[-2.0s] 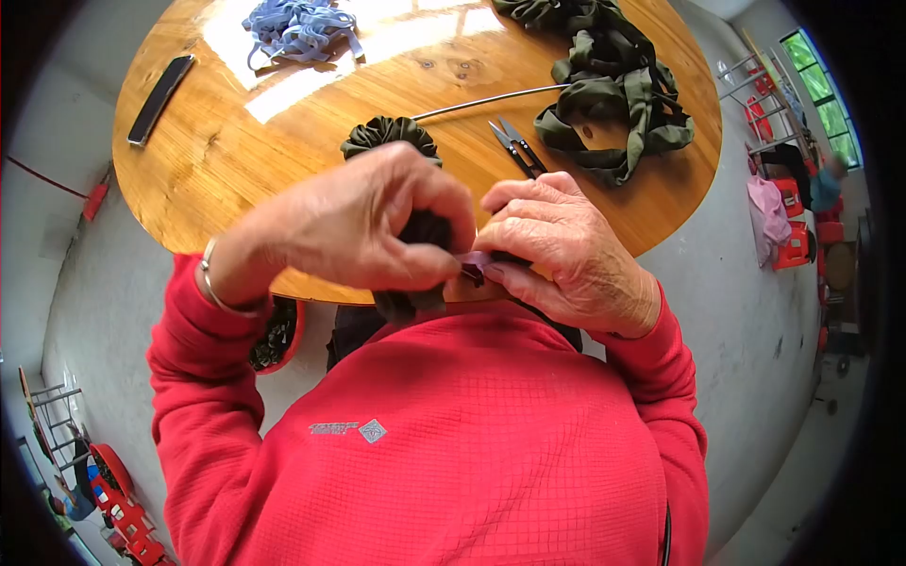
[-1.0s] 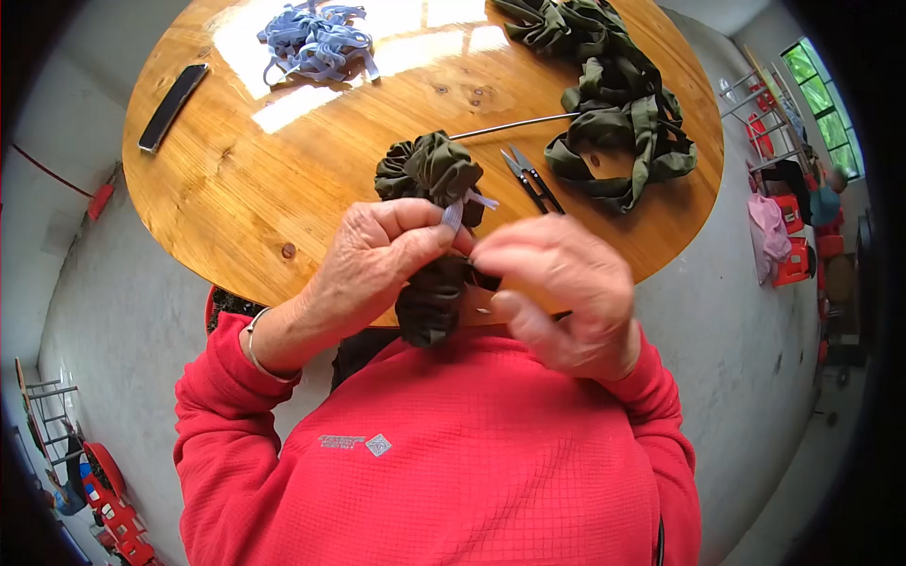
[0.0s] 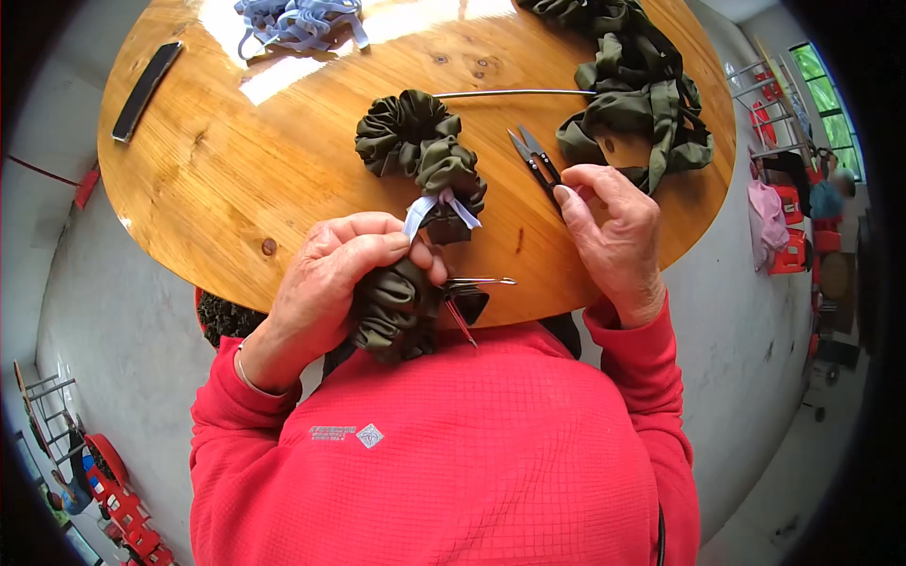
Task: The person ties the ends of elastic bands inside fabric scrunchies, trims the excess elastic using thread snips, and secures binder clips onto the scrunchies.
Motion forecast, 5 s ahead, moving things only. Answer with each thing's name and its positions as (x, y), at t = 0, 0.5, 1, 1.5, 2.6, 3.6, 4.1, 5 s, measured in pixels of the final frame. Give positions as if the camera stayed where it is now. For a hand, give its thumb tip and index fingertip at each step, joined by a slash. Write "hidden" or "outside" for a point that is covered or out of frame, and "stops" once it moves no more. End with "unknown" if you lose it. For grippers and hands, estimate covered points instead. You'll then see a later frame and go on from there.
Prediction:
olive green scrunchie with knotted elastic: (447, 173) (449, 169) (459, 171) (462, 175) (458, 179) (469, 187) stops
olive green scrunchie with lavender elastic: (394, 308) (404, 309) (406, 313) (405, 319) (413, 325) (415, 332) stops
black thread snips: (539, 166) (554, 194) (553, 281) (520, 258) (487, 248) (484, 247) (476, 247) (485, 254)
left hand: (401, 237)/(422, 260) (413, 227)/(435, 257) (429, 236)/(443, 254) (435, 241)/(454, 256) (455, 251)/(474, 260) (457, 257)/(474, 275) (458, 256)/(476, 264) (461, 253)/(479, 275)
right hand: (559, 200)/(568, 173) (568, 213)/(578, 198) (557, 316)/(554, 293) (537, 282)/(528, 259) (497, 238)/(507, 262) (498, 238)/(497, 279) (496, 241)/(470, 266) (495, 237)/(487, 281)

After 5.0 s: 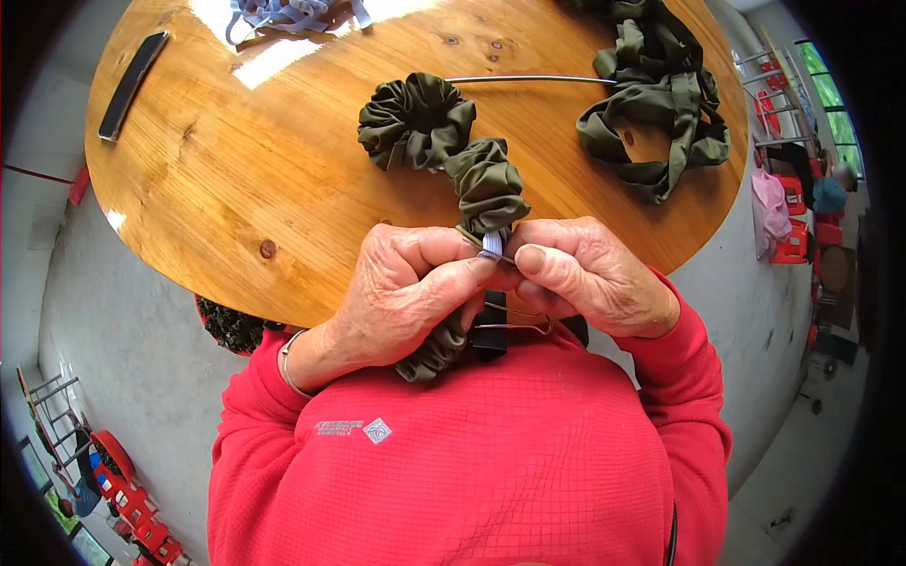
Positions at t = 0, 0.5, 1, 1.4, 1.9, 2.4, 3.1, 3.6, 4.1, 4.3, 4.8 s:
olive green scrunchie with knotted elastic: (487, 185) (486, 185) (491, 189) (495, 190) (494, 192) (486, 183) (453, 219) stops
olive green scrunchie with lavender elastic: (433, 350) (432, 348) (434, 353) (432, 353) (432, 353) (432, 353) (390, 344) (447, 395) (482, 392) (483, 418) (468, 423)
black thread snips: (507, 260) (503, 257) (508, 264) (513, 269) (514, 269) (521, 271) (567, 174) stops
black binder clip: (488, 324) (488, 322) (489, 329) (488, 329) (486, 329) (488, 327) (465, 317) (523, 347) (557, 325) (549, 336) (542, 344)
left hand: (484, 263)/(502, 285) (485, 260)/(496, 283) (488, 269)/(500, 289) (488, 269)/(497, 288) (486, 271)/(496, 286) (486, 273)/(495, 292) (360, 231)/(413, 257) (427, 281)/(482, 303) (499, 341)/(513, 346) (499, 388)/(504, 391) (500, 402)/(505, 403)
right hand: (523, 248)/(510, 292) (519, 257)/(502, 278) (517, 256)/(512, 284) (525, 263)/(510, 286) (530, 266)/(514, 286) (534, 269)/(532, 293) (560, 294)/(574, 229) (532, 353)/(488, 321) (561, 352)/(561, 301) (562, 361)/(551, 313) (550, 367)/(549, 317)

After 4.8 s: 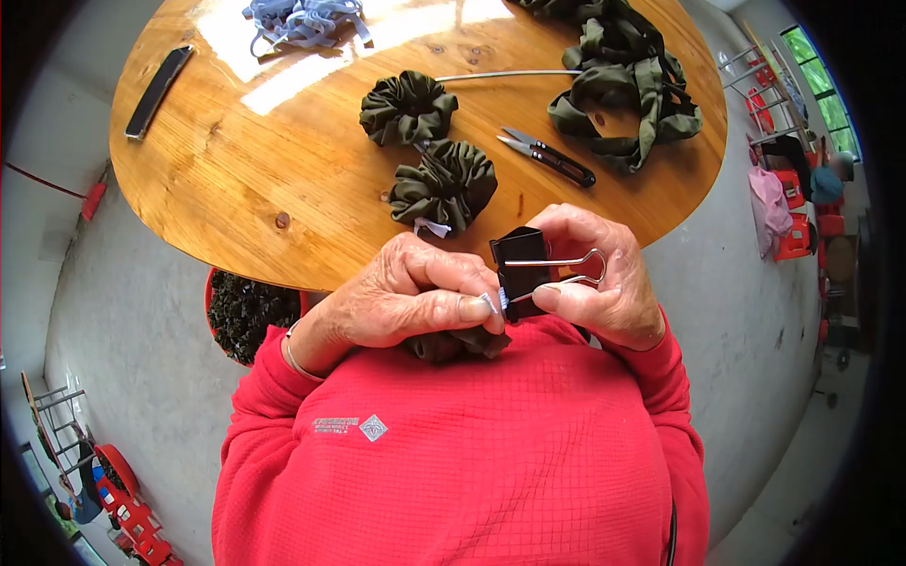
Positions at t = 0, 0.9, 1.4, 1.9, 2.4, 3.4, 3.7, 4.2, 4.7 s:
olive green scrunchie with lavender elastic: (456, 342) (432, 305) (430, 314) (444, 304) (485, 324) (501, 345) (496, 371) (493, 346) (490, 366)
black binder clip: (522, 272) (556, 217) (526, 152) (491, 145) stops
left hand: (484, 315)/(491, 325) (440, 246)/(448, 282) (451, 255)/(455, 291) (464, 239)/(468, 277) (524, 274)/(517, 298) (523, 324)/(526, 322) (519, 341)/(525, 321) (469, 273)/(507, 264) (499, 343)/(521, 310)
right hand: (532, 292)/(526, 246) (556, 232)/(558, 194) (529, 182)/(540, 123) (547, 181)/(546, 128) (535, 283)/(546, 264) (542, 328)/(546, 316) (549, 315)/(552, 316) (543, 296)/(540, 292) (547, 296)/(554, 293)

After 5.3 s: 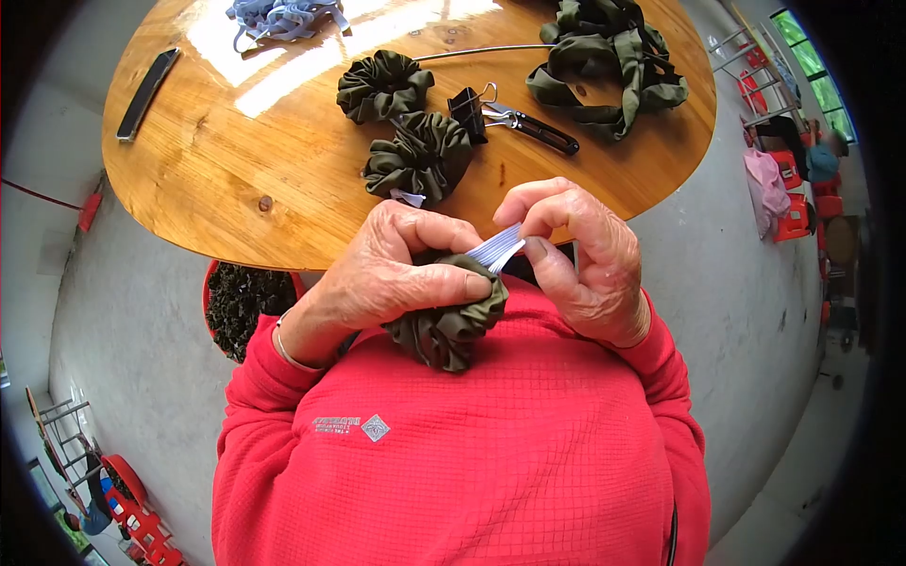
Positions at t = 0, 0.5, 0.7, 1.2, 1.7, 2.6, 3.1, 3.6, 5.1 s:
olive green scrunchie with lavender elastic: (450, 314) (473, 290) (483, 295) (466, 322) (453, 308) (477, 314) (460, 321) (468, 334) (478, 353)
left hand: (485, 286)/(493, 271) (500, 270)/(502, 252) (494, 262)/(501, 251) (486, 287)/(493, 298) (458, 248)/(466, 271) (504, 274)/(501, 293) (481, 277)/(488, 281) (487, 320)/(494, 305) (469, 304)/(475, 308)
right hand: (531, 236)/(534, 232) (508, 251)/(514, 239) (516, 248)/(513, 240) (518, 271)/(518, 271) (525, 263)/(531, 264) (516, 266)/(507, 254) (506, 301)/(510, 301) (515, 314)/(516, 294) (495, 330)/(490, 291)

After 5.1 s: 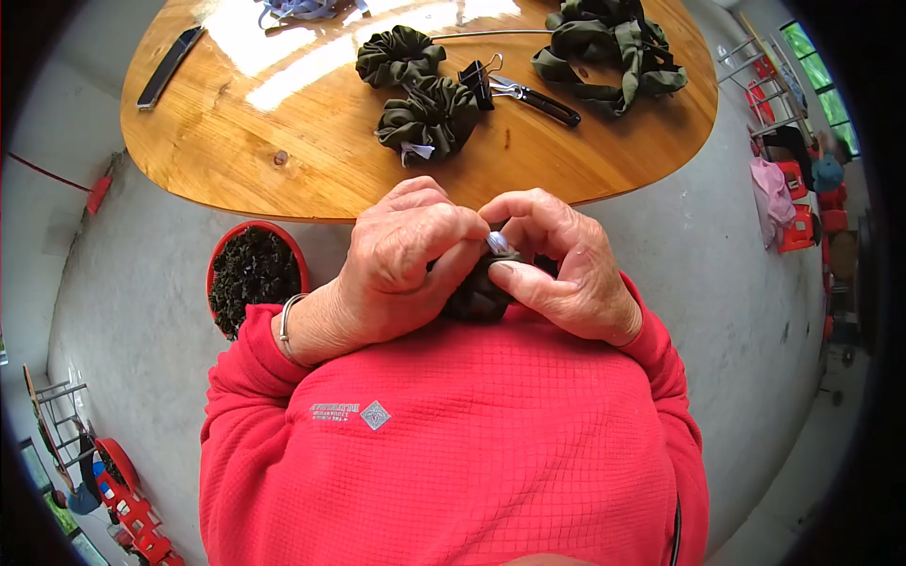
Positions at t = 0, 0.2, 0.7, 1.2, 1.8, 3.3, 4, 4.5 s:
olive green scrunchie with lavender elastic: (481, 287) (490, 292) (488, 315) (479, 295) (464, 295) (480, 373) (468, 289) (469, 101)
left hand: (473, 238)/(479, 234) (482, 245)/(485, 245) (464, 278)/(467, 264) (438, 252)/(432, 249) (476, 213)/(465, 218) (524, 354)/(527, 334) (497, 276)/(500, 255) (488, 132)/(462, 74)
right hand: (499, 265)/(494, 226) (516, 244)/(503, 243) (507, 287)/(513, 282) (524, 316)/(526, 307) (517, 273)/(520, 262) (537, 322)/(522, 307) (531, 223)/(528, 181) (552, 143)/(554, 132)

